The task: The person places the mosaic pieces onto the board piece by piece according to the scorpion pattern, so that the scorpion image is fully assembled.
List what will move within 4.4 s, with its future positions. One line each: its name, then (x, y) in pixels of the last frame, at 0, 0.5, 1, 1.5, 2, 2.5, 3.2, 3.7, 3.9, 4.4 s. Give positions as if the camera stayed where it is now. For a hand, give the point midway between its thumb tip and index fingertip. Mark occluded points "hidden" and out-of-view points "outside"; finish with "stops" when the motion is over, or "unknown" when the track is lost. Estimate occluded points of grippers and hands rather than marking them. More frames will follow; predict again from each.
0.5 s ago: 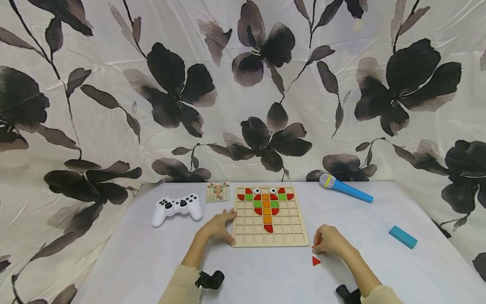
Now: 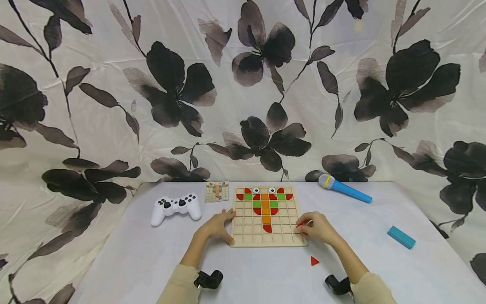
red triangular mosaic piece: (301, 224) (277, 221) (276, 228) stops
red triangular mosaic piece: (314, 261) (314, 261) (314, 261) (314, 261) (314, 261) (314, 261) (313, 259) (311, 260) (305, 248) (283, 232)
right hand: (290, 227) (267, 221) (266, 224) (267, 226) (268, 225) (274, 224) (305, 256) (302, 262) (295, 249) (274, 229)

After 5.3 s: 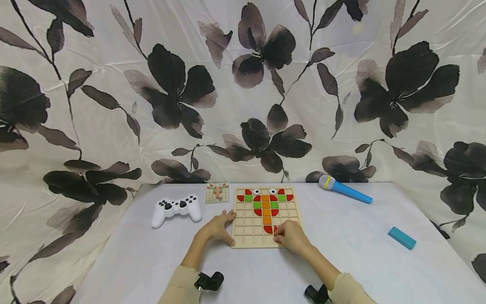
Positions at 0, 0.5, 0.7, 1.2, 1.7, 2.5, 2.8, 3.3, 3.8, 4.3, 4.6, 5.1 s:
right hand: (267, 236) (269, 236) (268, 236) (270, 237) (270, 238) (269, 236) (270, 236) (269, 236) (285, 233) (298, 234) (280, 234) (270, 236)

